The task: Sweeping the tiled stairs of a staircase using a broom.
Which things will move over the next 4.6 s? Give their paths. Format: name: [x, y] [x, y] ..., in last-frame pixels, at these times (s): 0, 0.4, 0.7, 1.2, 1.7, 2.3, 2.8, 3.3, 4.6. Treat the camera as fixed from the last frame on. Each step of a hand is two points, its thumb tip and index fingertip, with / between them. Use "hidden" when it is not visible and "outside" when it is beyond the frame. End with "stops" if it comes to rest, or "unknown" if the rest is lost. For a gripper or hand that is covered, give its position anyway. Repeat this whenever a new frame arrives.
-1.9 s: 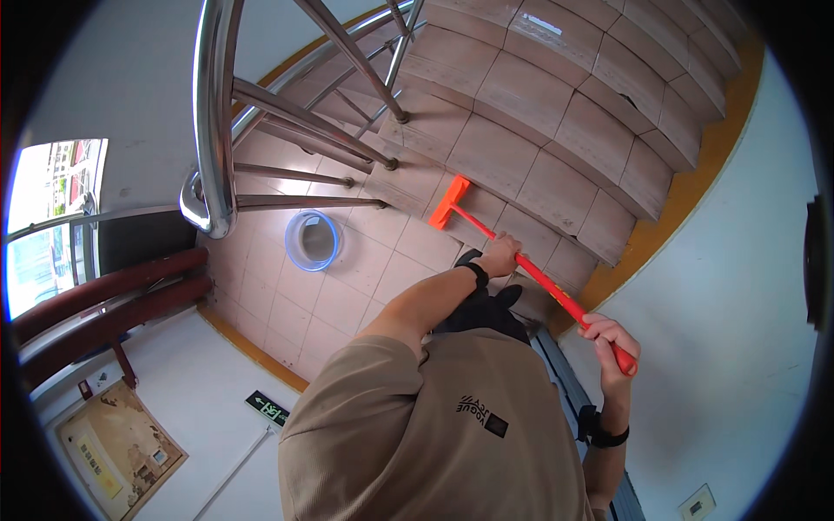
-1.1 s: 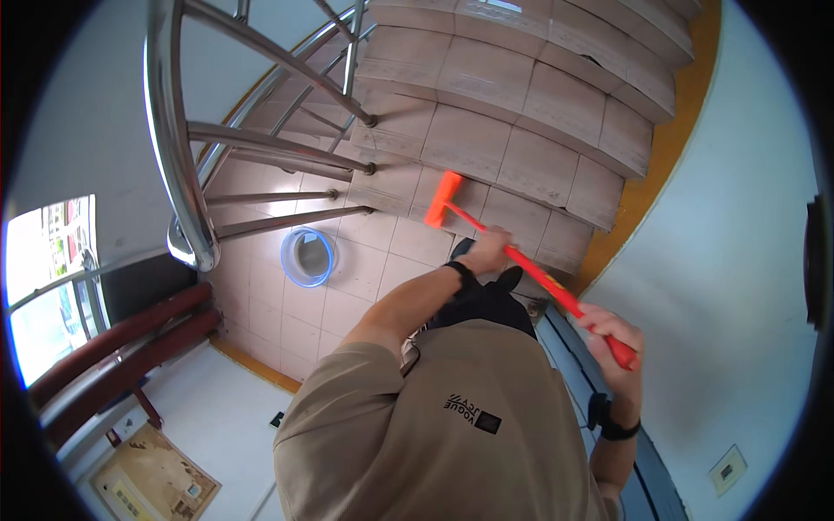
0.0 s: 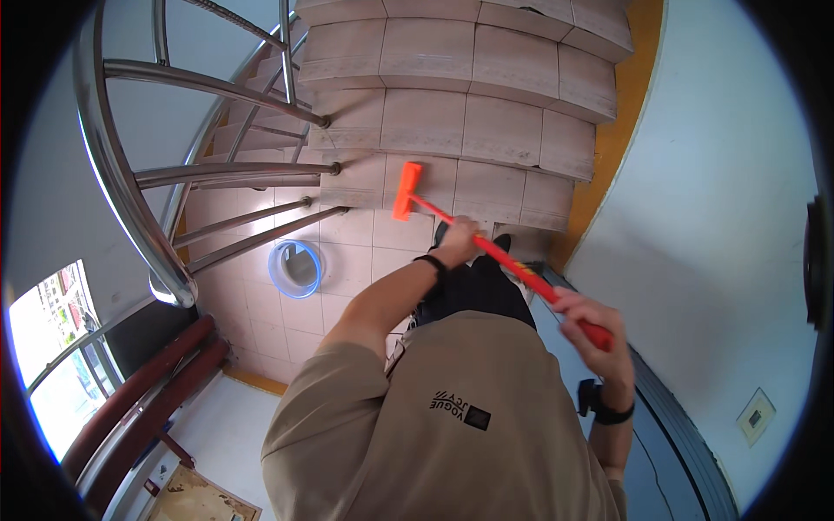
orange broom with red handle: [487, 246] [484, 247] [485, 253] [455, 244] [534, 255] [492, 234] [526, 239] [588, 253] [582, 277]
left hand: [483, 234]/[475, 239] [478, 238]/[467, 239] [482, 245]/[473, 247] [450, 237]/[437, 236] [527, 248]/[516, 248] [478, 229]/[466, 229] [505, 232]/[494, 231] [564, 248]/[556, 247] [554, 265]/[544, 260]
right hand: [566, 325]/[570, 325] [562, 331]/[567, 330] [562, 339]/[569, 339] [533, 320]/[538, 318] [604, 343]/[615, 339] [571, 302]/[575, 306] [617, 307]/[616, 310] [673, 319]/[669, 325] [648, 351]/[646, 353]

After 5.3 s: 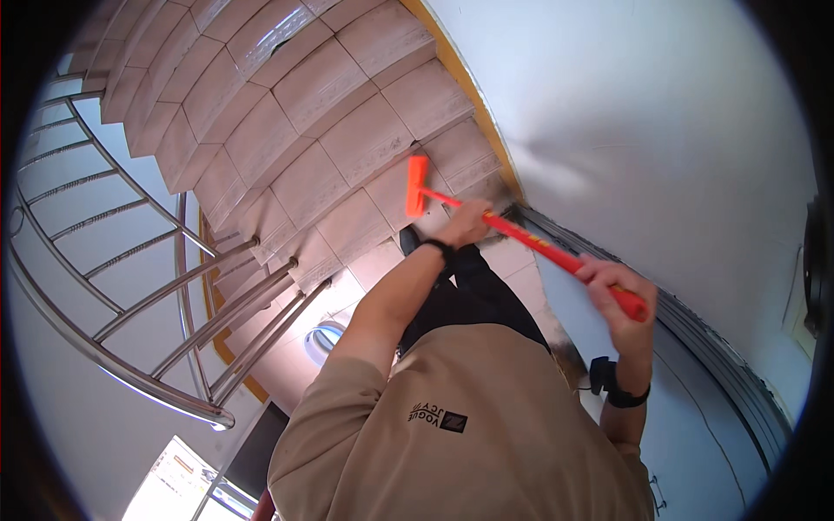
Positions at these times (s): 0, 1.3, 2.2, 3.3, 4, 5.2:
orange broom with red handle: [503, 225] [477, 207] [503, 176] [524, 209] [501, 221] [454, 238]
left hand: [492, 219]/[487, 217] [471, 198]/[461, 204] [499, 177]/[492, 181] [510, 208]/[513, 205] [508, 215]/[501, 210] [484, 205]/[478, 205]
right hand: [586, 286]/[586, 293] [575, 218]/[570, 220] [612, 168]/[602, 175] [645, 275]/[633, 276] [575, 342]/[568, 334] [412, 311]/[407, 299]

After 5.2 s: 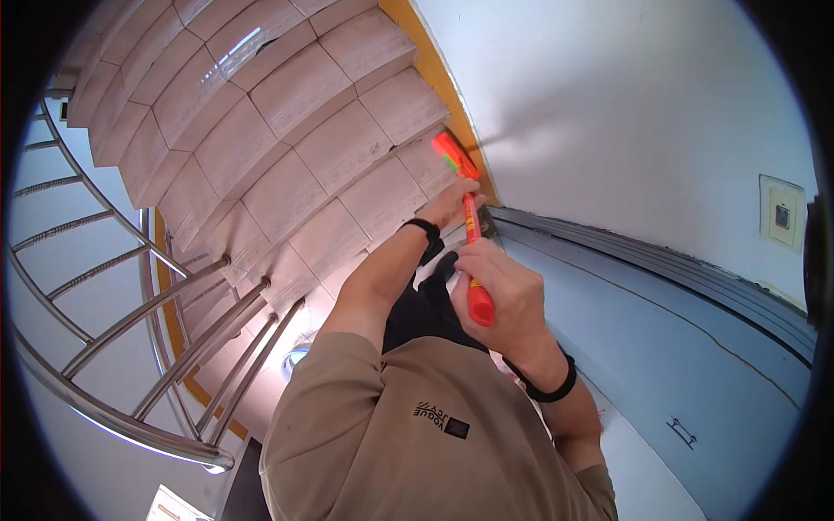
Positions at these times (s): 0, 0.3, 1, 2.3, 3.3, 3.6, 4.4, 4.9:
orange broom with red handle: [472, 221] [478, 248] [474, 240] [518, 254] [512, 253] [517, 282] [526, 282] [517, 289]
left hand: [479, 198]/[474, 198] [487, 231]/[478, 232] [484, 219]/[474, 220] [514, 232]/[504, 232] [502, 223]/[494, 224] [511, 251]/[503, 251] [517, 251]/[510, 252] [511, 255]/[504, 256]
right hand: [470, 280]/[470, 267] [494, 321]/[486, 315] [497, 338]/[488, 333] [591, 338]/[587, 341] [574, 339]/[571, 341] [579, 369]/[576, 372] [599, 366]/[596, 368] [580, 371]/[575, 376]

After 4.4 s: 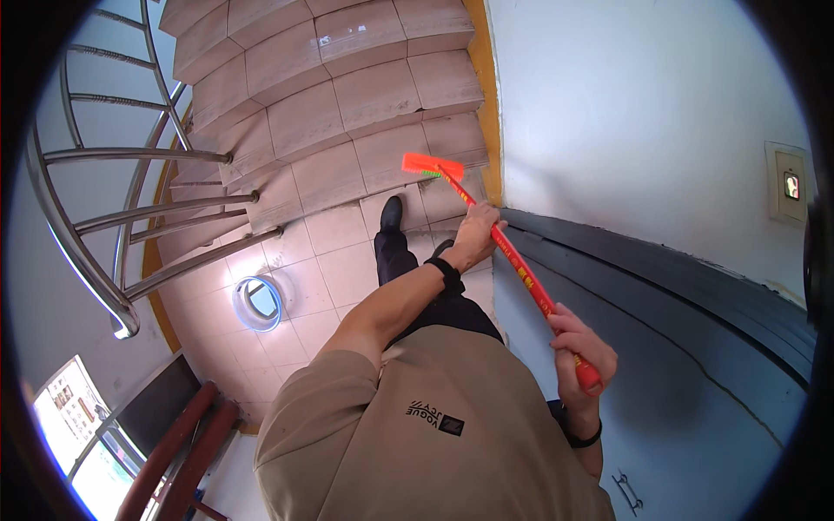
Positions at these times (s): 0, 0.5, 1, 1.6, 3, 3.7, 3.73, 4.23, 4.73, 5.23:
orange broom with red handle: [500, 240] [488, 249] [492, 233] [502, 236] [505, 243] [446, 288] [440, 291] [305, 349] [236, 370] [231, 331]
left hand: [503, 226]/[494, 224] [495, 231]/[488, 229] [495, 218]/[488, 216] [505, 222]/[499, 218] [507, 228]/[499, 225] [450, 271]/[443, 268] [445, 272]/[437, 270] [321, 310]/[315, 314] [282, 347]/[279, 346] [330, 402]/[331, 402]
right hand: [560, 344]/[556, 343] [534, 350]/[527, 351] [532, 334]/[528, 335] [538, 347]/[537, 347] [550, 351]/[546, 352] [531, 362]/[528, 356] [525, 363]/[522, 355] [369, 434]/[360, 406] [269, 357]/[274, 359] [264, 320]/[257, 308]

